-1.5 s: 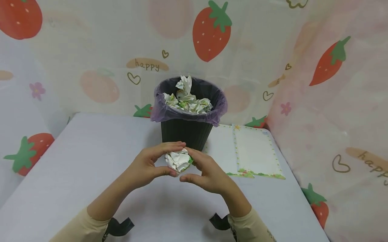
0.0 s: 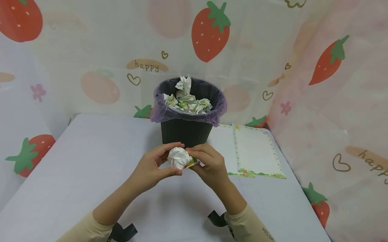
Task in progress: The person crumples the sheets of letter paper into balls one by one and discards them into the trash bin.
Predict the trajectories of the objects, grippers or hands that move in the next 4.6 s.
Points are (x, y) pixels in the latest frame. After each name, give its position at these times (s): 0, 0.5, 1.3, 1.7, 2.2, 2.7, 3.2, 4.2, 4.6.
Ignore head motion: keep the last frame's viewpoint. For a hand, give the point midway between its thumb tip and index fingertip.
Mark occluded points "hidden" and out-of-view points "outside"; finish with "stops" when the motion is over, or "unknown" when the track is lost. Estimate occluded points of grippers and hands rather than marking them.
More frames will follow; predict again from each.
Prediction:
crumpled letter paper ball: (180, 158) (178, 158) (181, 153) (184, 150) (186, 150) (188, 148) (195, 144) (216, 86) (216, 70)
left hand: (181, 155) (179, 154) (167, 139) (159, 114) (162, 92) (166, 94) stops
right hand: (184, 156) (184, 159) (187, 153) (193, 151) (194, 150) (195, 148) (202, 143) (223, 88) (219, 72)

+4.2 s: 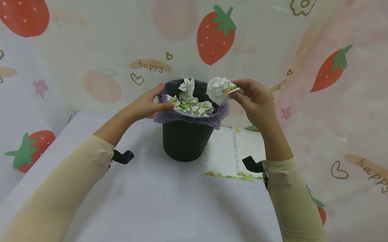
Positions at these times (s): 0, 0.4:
crumpled letter paper ball: (220, 90) (221, 74)
right hand: (227, 92) (224, 76)

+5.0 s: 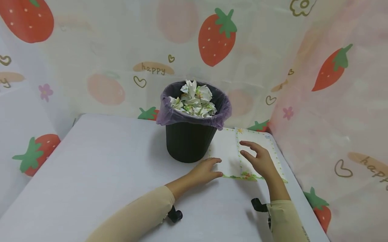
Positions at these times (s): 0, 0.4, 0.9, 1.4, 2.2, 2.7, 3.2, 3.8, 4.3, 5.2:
letter paper with decorated border: (224, 152) (223, 152) (225, 157) (227, 167) (222, 187) (217, 195) (216, 195) (216, 195) (209, 191) (205, 149)
left hand: (218, 163) (215, 163) (211, 165) (205, 172) (196, 187) (190, 193) (189, 193) (190, 186) (191, 173) (175, 157)
right hand: (235, 145) (236, 148) (236, 152) (233, 156) (232, 168) (229, 170) (226, 173) (225, 171) (224, 168) (234, 157)

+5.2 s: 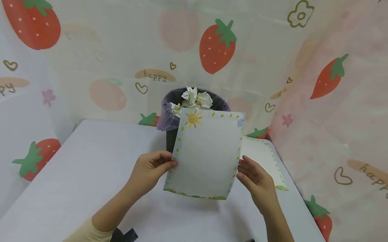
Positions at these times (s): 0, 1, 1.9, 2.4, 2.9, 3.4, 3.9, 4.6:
letter paper with decorated border: (206, 153) (189, 137) (179, 147) (177, 152) (177, 159) (179, 162) (183, 173) (178, 176)
left hand: (175, 161) (163, 142) (173, 153) (173, 154) (172, 154) (174, 157) (178, 164) (172, 161)
right hand: (234, 162) (208, 143) (190, 149) (181, 159) (181, 163) (183, 166) (183, 163) (175, 167)

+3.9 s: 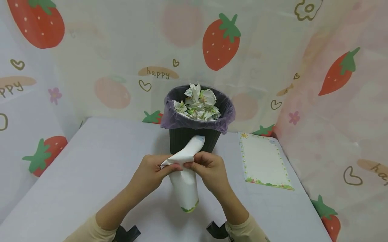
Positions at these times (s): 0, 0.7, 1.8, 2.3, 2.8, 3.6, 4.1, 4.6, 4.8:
letter paper with decorated border: (185, 171) (180, 174) (181, 182) (182, 183) (179, 173) (171, 168) (179, 170) (173, 171) (175, 173)
left hand: (180, 162) (174, 159) (178, 174) (180, 172) (182, 164) (174, 156) (184, 165) (177, 158) (179, 159)
right hand: (185, 162) (178, 165) (182, 171) (184, 168) (185, 163) (178, 169) (186, 162) (182, 168) (179, 167)

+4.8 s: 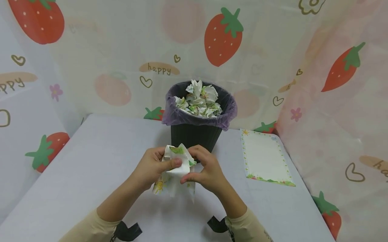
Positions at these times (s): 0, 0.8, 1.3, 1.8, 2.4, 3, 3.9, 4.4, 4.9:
letter paper with decorated border: (176, 169) (185, 165) (190, 158) (186, 163) (186, 162) (179, 160) (177, 160) (185, 165) (186, 161)
left hand: (181, 156) (181, 157) (181, 149) (186, 153) (183, 153) (176, 148) (176, 150) (183, 155) (183, 155)
right hand: (181, 164) (188, 158) (192, 153) (187, 154) (189, 153) (180, 161) (184, 163) stops

